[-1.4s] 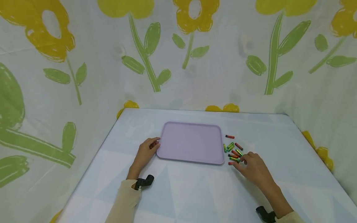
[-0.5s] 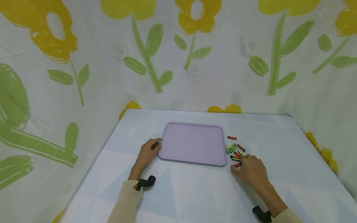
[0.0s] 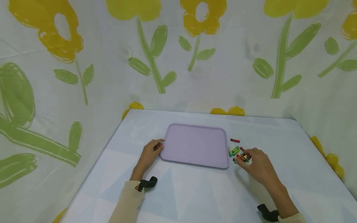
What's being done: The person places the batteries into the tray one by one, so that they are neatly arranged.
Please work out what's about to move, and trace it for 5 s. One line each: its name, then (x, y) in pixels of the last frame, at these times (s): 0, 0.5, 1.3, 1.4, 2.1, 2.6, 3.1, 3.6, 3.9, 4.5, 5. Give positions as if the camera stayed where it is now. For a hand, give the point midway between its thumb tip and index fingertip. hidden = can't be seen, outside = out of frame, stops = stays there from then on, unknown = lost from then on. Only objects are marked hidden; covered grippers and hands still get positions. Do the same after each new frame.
red and black battery: (241, 158) (225, 151) (206, 144) (203, 144) (190, 143) (182, 142) (174, 141) (169, 143) stops
right hand: (239, 159) (224, 154) (204, 147) (201, 147) (188, 146) (179, 145) (171, 143) (167, 144) (167, 144) (164, 144) (170, 143)

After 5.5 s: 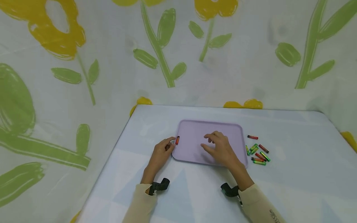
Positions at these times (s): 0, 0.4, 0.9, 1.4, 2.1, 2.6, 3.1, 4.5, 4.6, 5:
red and black battery: (257, 159) (257, 159) (257, 159) (257, 159) (259, 157) (259, 158) (259, 158) (255, 154) (254, 153) (244, 149)
right hand: (202, 143) (225, 149) (253, 154) (261, 162) (261, 161) (260, 159) (260, 160) (254, 157) (254, 155) (244, 151)

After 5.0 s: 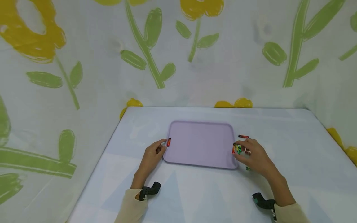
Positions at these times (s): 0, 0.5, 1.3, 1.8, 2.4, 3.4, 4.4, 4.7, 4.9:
red and black battery: (234, 149) (217, 144) (194, 142) (183, 143) (176, 143) (170, 143) stops
right hand: (234, 151) (217, 147) (193, 145) (182, 146) (175, 146) (170, 146) (170, 146) (172, 143) (176, 142)

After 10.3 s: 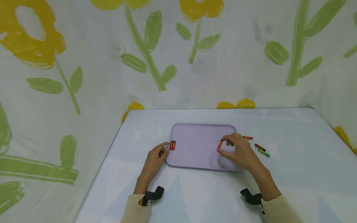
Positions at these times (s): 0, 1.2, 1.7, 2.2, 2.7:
red and black battery: (220, 144) (190, 145) (182, 145) (178, 146) (176, 146)
right hand: (220, 149) (189, 149) (181, 149) (177, 149) (175, 149)

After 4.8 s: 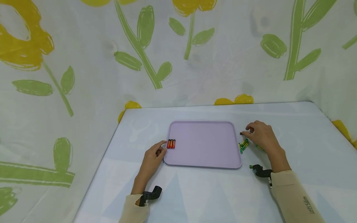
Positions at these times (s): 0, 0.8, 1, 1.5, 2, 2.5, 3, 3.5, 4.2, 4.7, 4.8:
red and black battery: (244, 133) (240, 134) (240, 134) (240, 133) (230, 131) (212, 137) (200, 141) (189, 143) (180, 144) (177, 144) (177, 144)
right hand: (244, 133) (246, 133) (242, 134) (239, 135) (230, 134) (211, 139) (199, 145) (189, 146) (179, 147) (176, 146) (176, 146)

